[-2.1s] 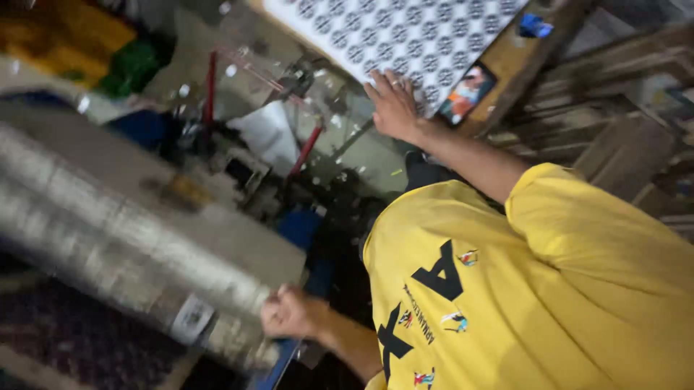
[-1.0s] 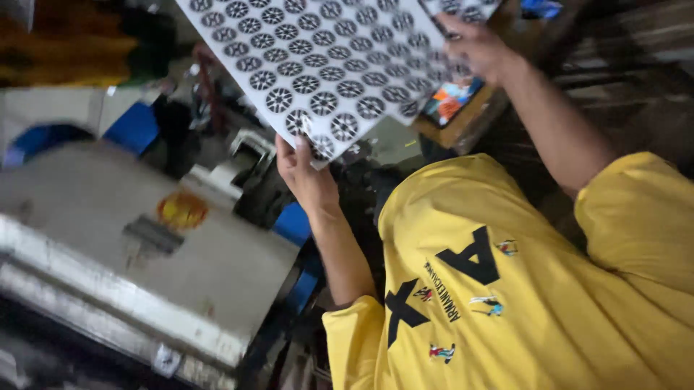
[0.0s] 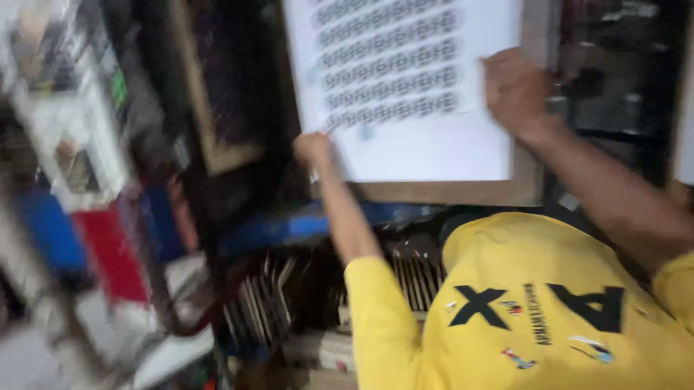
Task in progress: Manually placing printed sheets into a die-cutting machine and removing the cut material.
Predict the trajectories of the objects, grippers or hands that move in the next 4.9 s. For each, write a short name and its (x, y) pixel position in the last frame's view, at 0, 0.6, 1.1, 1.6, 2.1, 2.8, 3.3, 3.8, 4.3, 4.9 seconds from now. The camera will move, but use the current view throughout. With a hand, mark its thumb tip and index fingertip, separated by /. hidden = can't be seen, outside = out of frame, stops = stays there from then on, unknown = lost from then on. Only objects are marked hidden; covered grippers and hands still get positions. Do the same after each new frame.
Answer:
white sheet printed with black wheels: outside outside outside outside (452, 48) hidden hidden hidden (335, 37) hidden
white sheet printed with black wheels: hidden hidden hidden outside outside outside outside outside outside (419, 33)
left hand: (317, 132)/(318, 134) (582, 158)/(579, 157) (641, 119)/(638, 117) (606, 117)/(603, 97) (362, 99)/(363, 104) (436, 167)/(439, 163) (626, 171)/(617, 170) outside (423, 117)/(428, 118) (327, 122)/(326, 125)
right hand: (494, 74)/(489, 65) (649, 146)/(688, 106) outside outside (543, 43)/(543, 13) (641, 121)/(687, 84) (641, 132)/(649, 124) outside (686, 55)/(664, 21) (515, 64)/(506, 47)

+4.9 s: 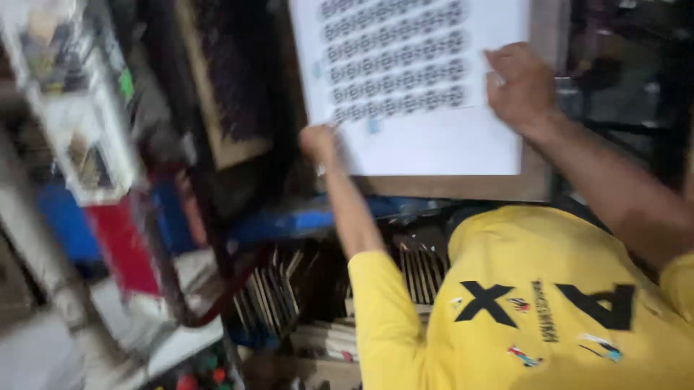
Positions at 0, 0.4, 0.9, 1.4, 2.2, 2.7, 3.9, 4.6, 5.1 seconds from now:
white sheet printed with black wheels: outside outside outside outside (445, 51) (406, 5) hidden hidden hidden
white sheet printed with black wheels: hidden hidden hidden hidden hidden outside outside (444, 47) (381, 51)
left hand: (326, 122)/(325, 125) (441, 165)/(447, 161) (624, 176)/(620, 177) outside (362, 91)/(362, 98) (366, 144)/(367, 136) outside (361, 88)/(360, 94) (328, 122)/(320, 118)
right hand: (499, 74)/(491, 58) (650, 120)/(692, 86) (653, 142)/(659, 131) unknown

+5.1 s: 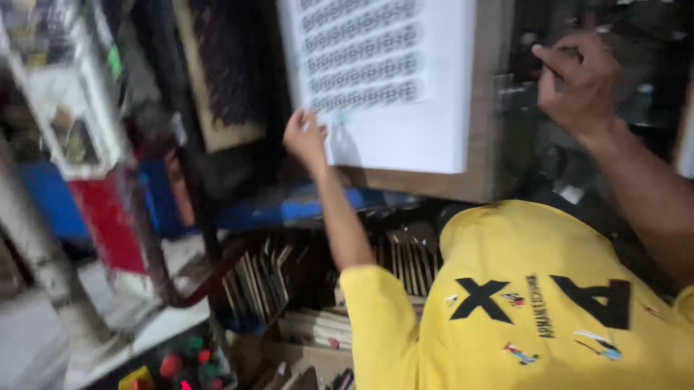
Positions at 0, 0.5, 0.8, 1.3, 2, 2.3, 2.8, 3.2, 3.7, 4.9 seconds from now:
white sheet printed with black wheels: hidden outside outside outside (408, 39) (373, 52) hidden hidden hidden hidden
white sheet printed with black wheels: hidden hidden hidden hidden hidden hidden outside outside outside (346, 35)
left hand: (312, 116)/(305, 112) (547, 171)/(550, 167) (574, 158)/(575, 161) (631, 96)/(632, 93) (331, 81)/(333, 86) (310, 103)/(311, 109) (440, 148)/(442, 143) (550, 157)/(549, 156) (658, 108)/(661, 96) (289, 127)/(293, 128)
right hand: (555, 75)/(541, 59) (615, 134)/(644, 105) (599, 134)/(604, 125) outside (488, 25)/outside (455, 63)/(449, 47) (593, 122)/(639, 88) (597, 129)/(600, 115) outside (447, 96)/(449, 67)

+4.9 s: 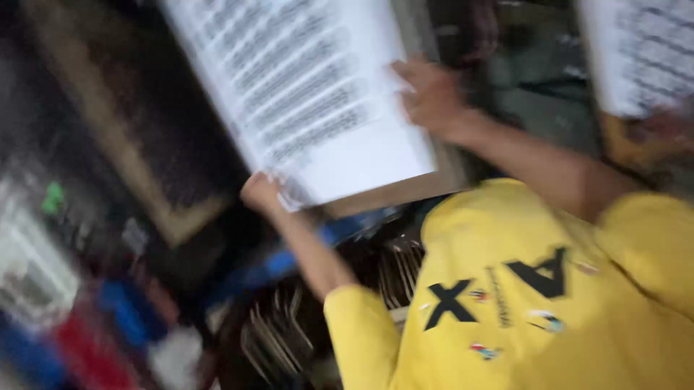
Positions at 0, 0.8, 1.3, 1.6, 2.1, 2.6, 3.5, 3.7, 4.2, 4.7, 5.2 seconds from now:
white sheet printed with black wheels: (648, 49) (648, 49) outside outside (358, 73) (271, 32) hidden hidden hidden hidden hidden
white sheet printed with black wheels: hidden hidden outside outside outside outside outside outside outside (348, 72) (348, 10)
left hand: (264, 173)/(268, 172) (547, 107)/(545, 105) (614, 22)/(611, 4) (452, 97)/(450, 99) (300, 127)/(302, 131) (285, 165)/(290, 160) (589, 52)/(594, 60) (633, 21)/(629, 16) (420, 112)/(427, 111) (303, 115)/(306, 120) (349, 163)/(351, 159)
right hand: (402, 94)/(394, 67) (556, 77)/(568, 43) outside (601, 66)/(575, 48) (425, 53)/(418, 22) (472, 60)/(459, 47) (586, 53)/(594, 41) (693, 22)/outside outside (439, 32)/(427, 9) (552, 42)/(555, 14)

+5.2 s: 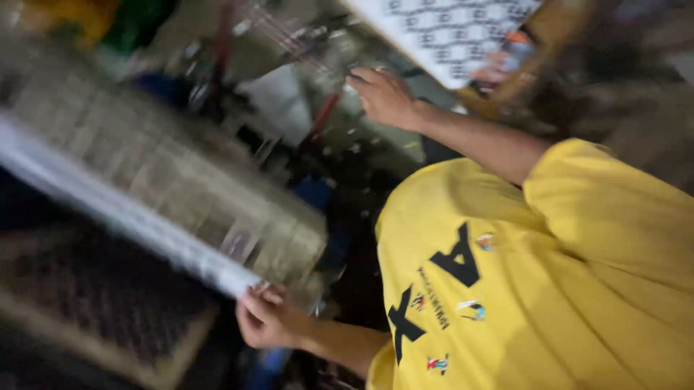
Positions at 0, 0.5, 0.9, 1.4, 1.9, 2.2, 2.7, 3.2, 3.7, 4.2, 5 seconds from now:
white sheet printed with black wheels: (445, 27) (445, 27) outside (249, 96) (225, 197) (194, 208) hidden hidden hidden hidden hidden
white sheet printed with black wheels: hidden hidden hidden (421, 19) (421, 19) (421, 19) (421, 19) outside outside (229, 175) hidden
left hand: (248, 292)/(252, 283) (397, 140)/(397, 137) (392, 69)/(392, 71) (268, 227)/(279, 225) (229, 231)/(234, 233) (227, 266)/(229, 266) (356, 167)/(355, 161) (398, 79)/(408, 79) (332, 104)/(322, 90) (237, 230)/(243, 228) (280, 238)/(282, 231)
right hand: (363, 100)/(350, 83) (402, 90)/(399, 79) (439, 34)/(445, 25) (384, 87)/(363, 73) (273, 136)/(255, 123) (289, 149)/(274, 148) (416, 76)/(407, 37) (406, 78)/(397, 58) (444, 39)/(433, 12) (281, 120)/(260, 104) (389, 64)/(381, 35)

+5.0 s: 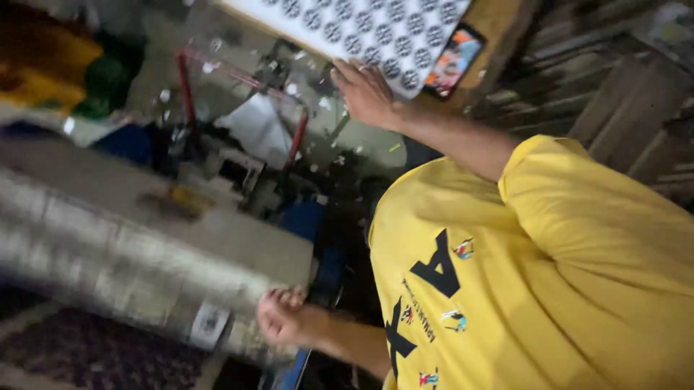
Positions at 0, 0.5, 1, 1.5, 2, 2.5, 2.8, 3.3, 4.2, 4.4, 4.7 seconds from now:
white sheet printed with black wheels: (363, 27) (363, 27) (317, 15) (260, 164) (231, 202) hidden hidden hidden hidden hidden hidden
white sheet printed with black wheels: hidden hidden (348, 7) (348, 7) (348, 7) (348, 7) (348, 7) outside (237, 188) (233, 202) (163, 239)
left hand: (266, 293)/(268, 285) (376, 136)/(379, 134) (344, 74)/(328, 63) (253, 263)/(258, 255) (231, 267)/(238, 268) (278, 267)/(282, 258) (365, 155)/(363, 150) (368, 84)/(380, 83) (237, 256)/(243, 255) (230, 263)/(235, 263) (222, 310)/(220, 307)
right hand: (345, 99)/(331, 73) (364, 95)/(359, 86) outside/(445, 4) (302, 98)/(277, 90) (254, 169)/(241, 168) (366, 82)/(354, 52) (378, 88)/(366, 64) (366, 77)/(367, 67) (250, 148)/(232, 140) (252, 157)/(236, 155) (289, 136)/(270, 137)

